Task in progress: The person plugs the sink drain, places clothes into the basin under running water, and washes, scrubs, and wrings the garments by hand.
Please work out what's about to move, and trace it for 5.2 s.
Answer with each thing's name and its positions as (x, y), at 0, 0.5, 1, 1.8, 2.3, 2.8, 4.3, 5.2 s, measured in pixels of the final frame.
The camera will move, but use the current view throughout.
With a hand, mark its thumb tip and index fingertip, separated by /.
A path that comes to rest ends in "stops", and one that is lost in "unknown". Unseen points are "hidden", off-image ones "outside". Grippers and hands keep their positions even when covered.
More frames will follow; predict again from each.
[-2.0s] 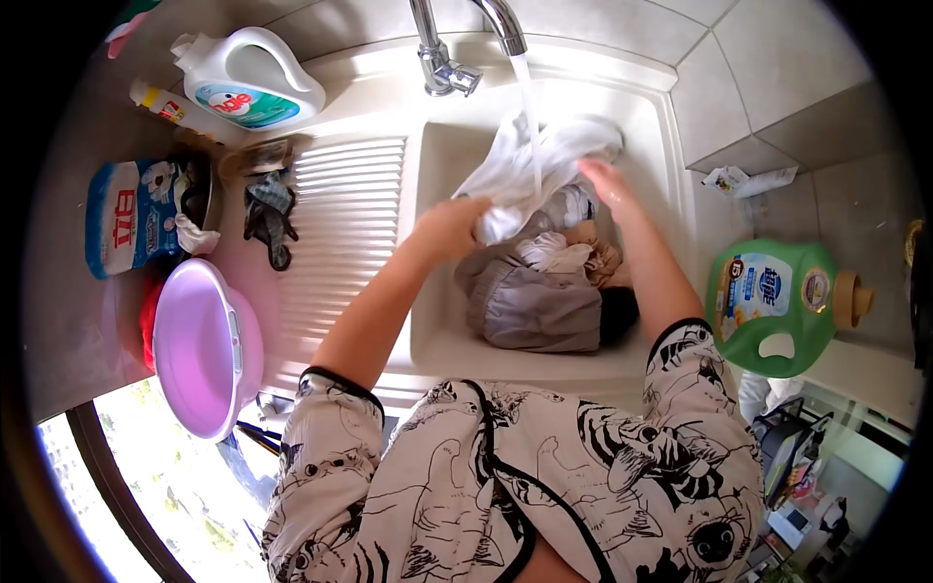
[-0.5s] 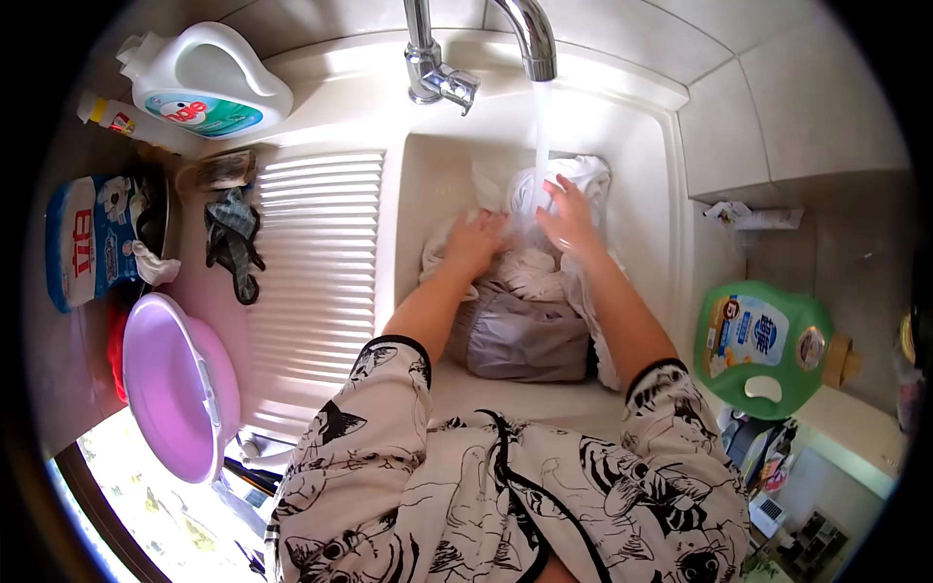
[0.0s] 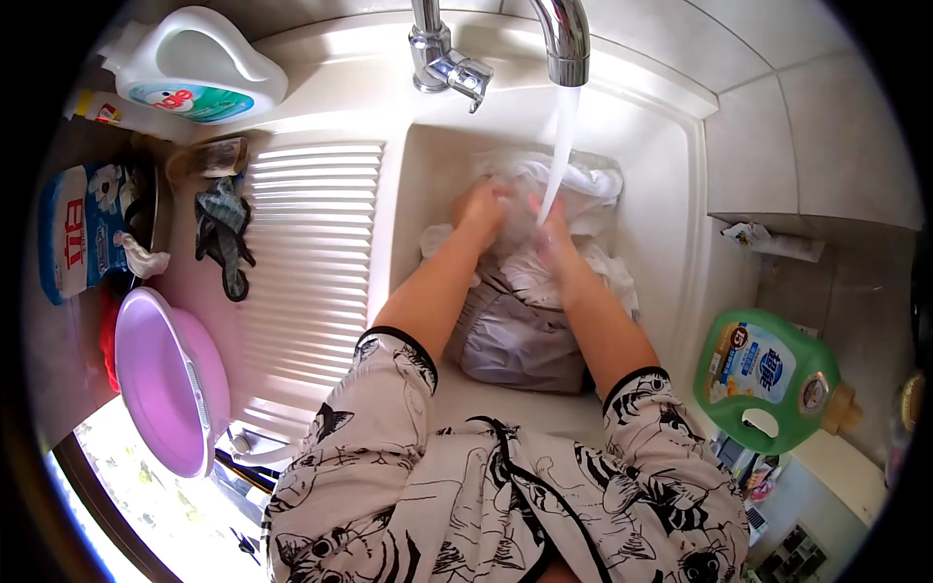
white garment with black label: (539, 197) (534, 240) (520, 204) (502, 214) (494, 235) (523, 200) (514, 191) (525, 192)
left hand: (507, 202)/(505, 186) (535, 188)/(538, 181) (490, 270)/(505, 242) (509, 264)/(512, 241) (502, 255)/(499, 241) (498, 261)/(508, 245) (506, 249)/(516, 219) (470, 223)/(475, 198)
right hand: (537, 190)/(539, 190) (564, 200)/(554, 191) (524, 175)/(552, 150) (507, 191)/(510, 172) (491, 242)/(492, 224) (547, 155)/(550, 144) (536, 148)/(547, 147) (592, 151)/(580, 160)

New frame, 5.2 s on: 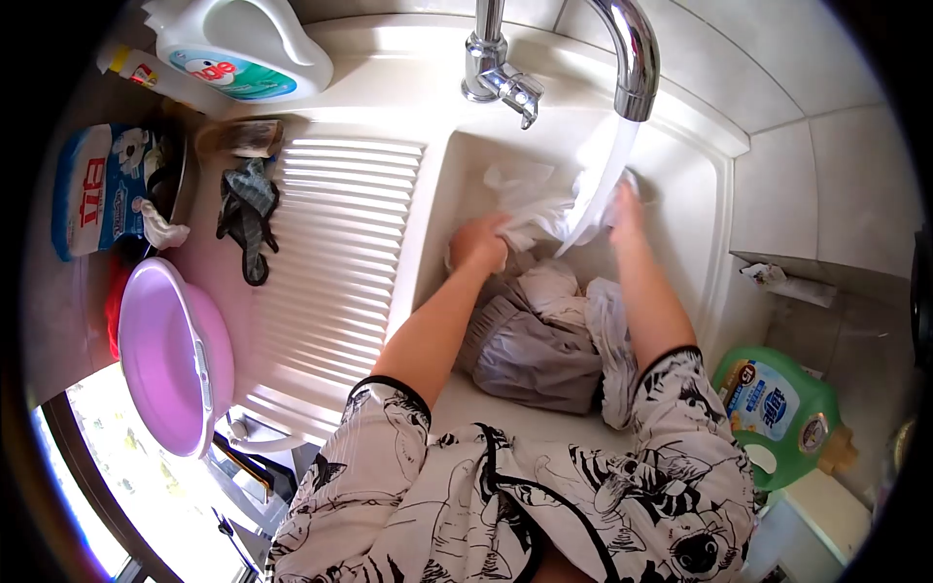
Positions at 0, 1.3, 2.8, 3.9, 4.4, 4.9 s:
white garment with black label: (554, 211) (552, 229) (585, 240) (550, 227) (562, 233) (550, 227)
left hand: (498, 236)/(505, 212) (620, 278)/(625, 263) (602, 235)/(623, 192) (604, 271)/(606, 261) (527, 201)/(531, 174) (518, 234)/(526, 203)
right hand: (623, 178)/(610, 185) (609, 206)/(575, 196) (570, 292)/(587, 243) (602, 192)/(568, 183) (601, 215)/(601, 210) (556, 216)/(569, 188)

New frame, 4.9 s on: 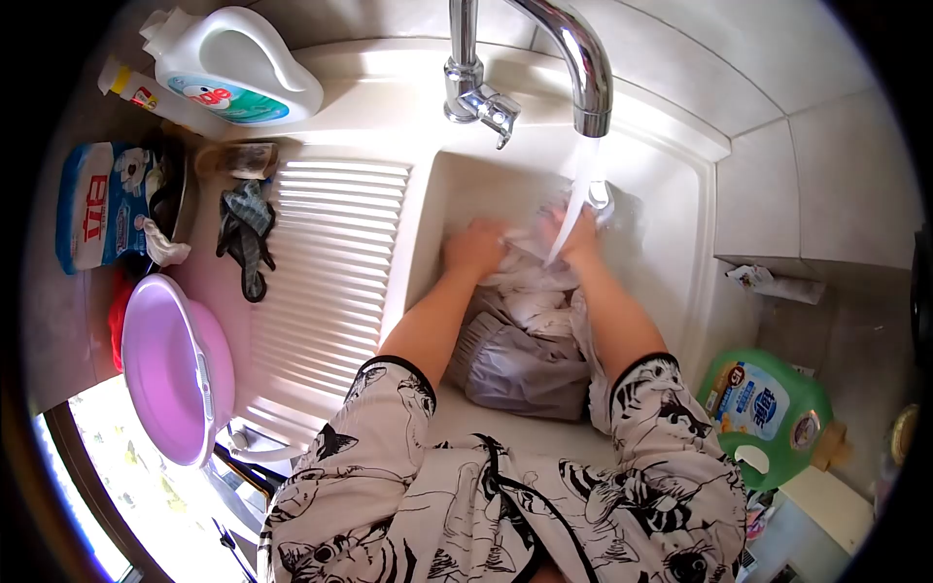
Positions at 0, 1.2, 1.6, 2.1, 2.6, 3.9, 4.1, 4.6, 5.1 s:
white garment with black label: (536, 240) (557, 219) (553, 221) (580, 230) (540, 241) (545, 228) (520, 249) (549, 233) (558, 227)
left hand: (506, 248)/(512, 218) (532, 271)/(533, 220) (525, 250)/(532, 217) (619, 281)/(617, 275) (522, 249)/(515, 206) (502, 271)/(520, 236) (518, 247)/(513, 225) (460, 171)/(459, 146) (566, 175)/(557, 142)
right hand: (543, 229)/(554, 201) (558, 235)/(571, 201) (565, 228)/(583, 199) (616, 206)/(587, 189) (571, 240)/(581, 214) (544, 235)/(559, 197) (523, 271)/(533, 226) (625, 242)/(649, 208) (553, 222)/(576, 181)

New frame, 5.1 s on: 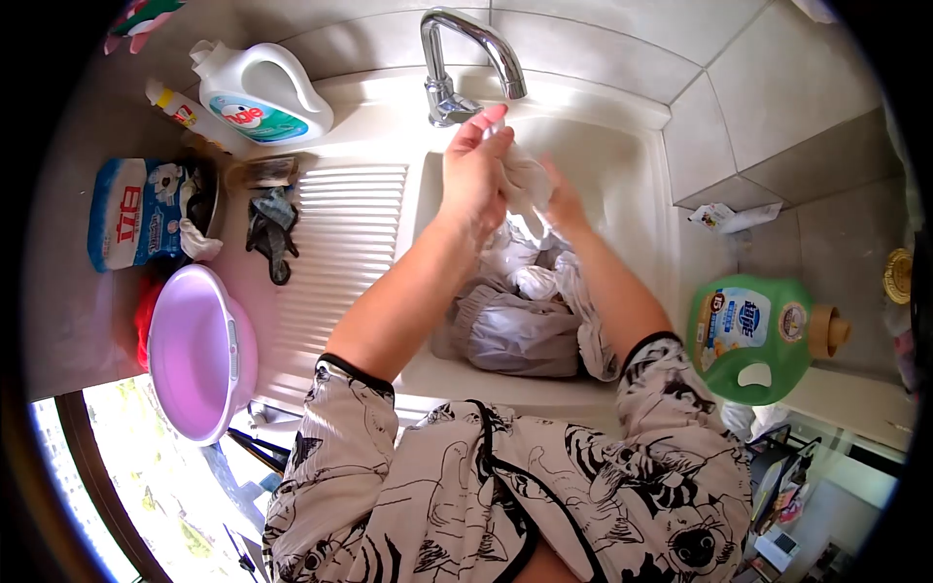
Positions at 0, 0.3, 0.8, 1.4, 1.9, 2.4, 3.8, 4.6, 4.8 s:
white garment with black label: (522, 187) (525, 160) (512, 233) (510, 226) (605, 106) (567, 158) (563, 170) (520, 222) (530, 222)
left hand: (507, 130)/(499, 112) (435, 121)/(430, 95) (472, 247)/(467, 234) (502, 181)/(506, 166) (576, 234)/(524, 157) (497, 179)/(488, 161) (568, 170)/(556, 135) (463, 208)/(521, 199) (469, 207)/(532, 200)
right hand: (524, 195)/(539, 161) (580, 139)/(583, 119) (542, 238)/(547, 222) (522, 215)/(525, 192) (648, 47)/(655, 29) (642, 143)/(644, 133) (502, 218)/(544, 170) (523, 216)/(532, 195) (552, 206)/(554, 189)

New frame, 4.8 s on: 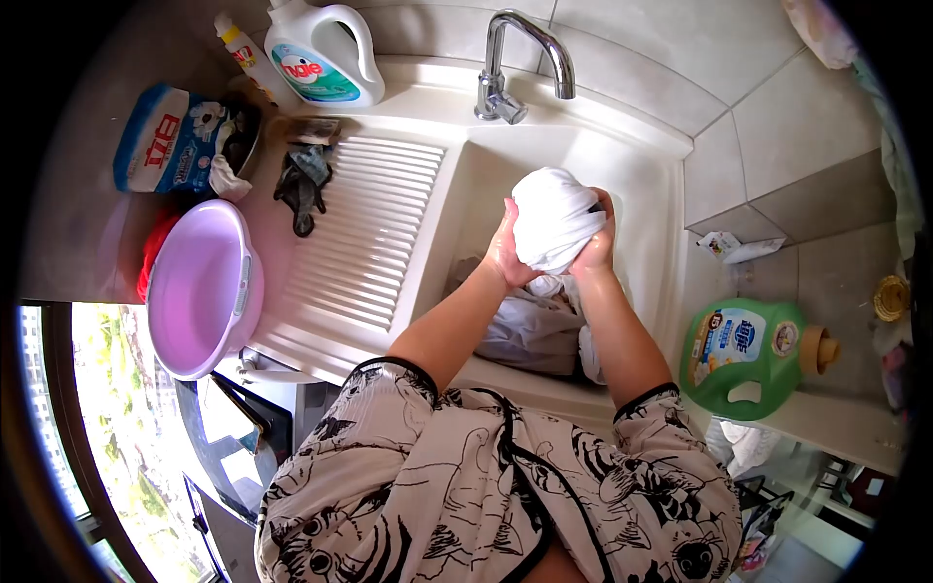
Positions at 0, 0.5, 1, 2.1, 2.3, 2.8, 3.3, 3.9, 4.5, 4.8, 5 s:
white garment with black label: (554, 219) (567, 211) (586, 233) (485, 223) (401, 138) (371, 158) stops
pale pinkish-white garment: (545, 286) (545, 286) (545, 286) (545, 286) (545, 286) (538, 258) (505, 265) (553, 192) (545, 256) (538, 254) (535, 257)
left hand: (502, 192)/(560, 197) (533, 177)/(537, 176) (586, 270)/(602, 260) (473, 173)/(474, 170) (352, 104)/(364, 116) (468, 234)/(463, 190) (447, 272)/(455, 236) (490, 253)/(485, 209) (510, 243)/(509, 235) (470, 256)/(465, 243) (482, 220)/(480, 215)
right hand: (579, 202)/(583, 188) (623, 223)/(608, 174) (600, 205)/(572, 199) (549, 216)/(534, 217) (572, 228)/(564, 227) (559, 250)/(567, 231) (501, 273)/(505, 245) (603, 159)/(610, 137) (583, 267)/(595, 249) (593, 243)/(597, 236) (590, 269)/(599, 256)

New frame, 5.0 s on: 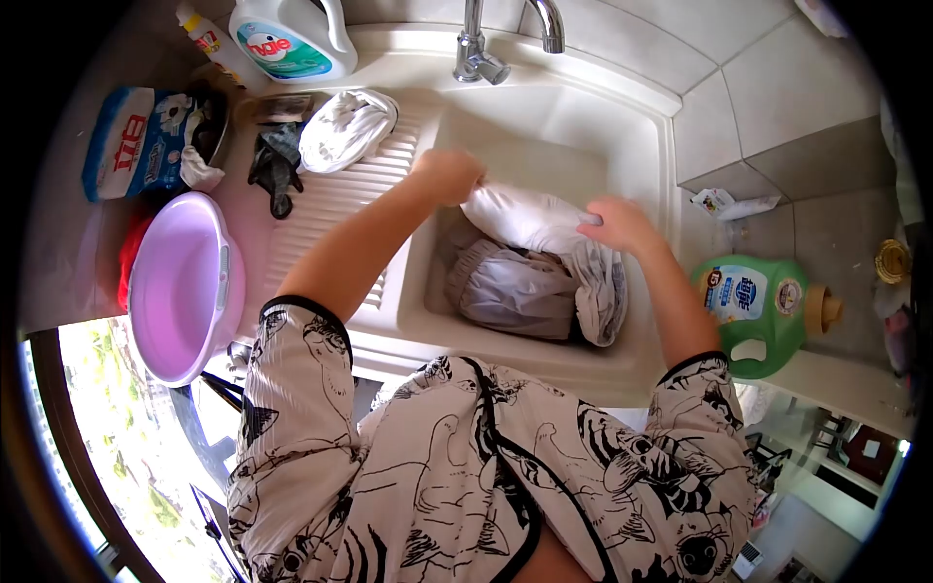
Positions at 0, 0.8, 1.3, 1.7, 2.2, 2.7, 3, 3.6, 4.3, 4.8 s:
pale pinkish-white garment: (528, 219) (526, 213) (532, 194) (520, 174) (551, 87) (583, 108) (532, 198) (547, 169) (596, 165) (570, 180)
left hand: (469, 183)/(465, 179) (440, 139)/(432, 138) (459, 204)/(469, 197) (486, 231)/(503, 207) (517, 116)/(539, 117) (478, 145)/(504, 140) (462, 225)/(465, 226) (436, 172)/(442, 164) (480, 116)/(474, 113) (422, 79)/(429, 88)
right hand: (586, 229)/(594, 214) (615, 201)/(622, 193) (572, 211)/(580, 203) (526, 220)/(530, 209) (580, 138)/(582, 145) (608, 184)/(612, 162) (549, 230)/(557, 227) (626, 151)/(630, 156) (659, 126)/(651, 110) (626, 195)/(624, 166)

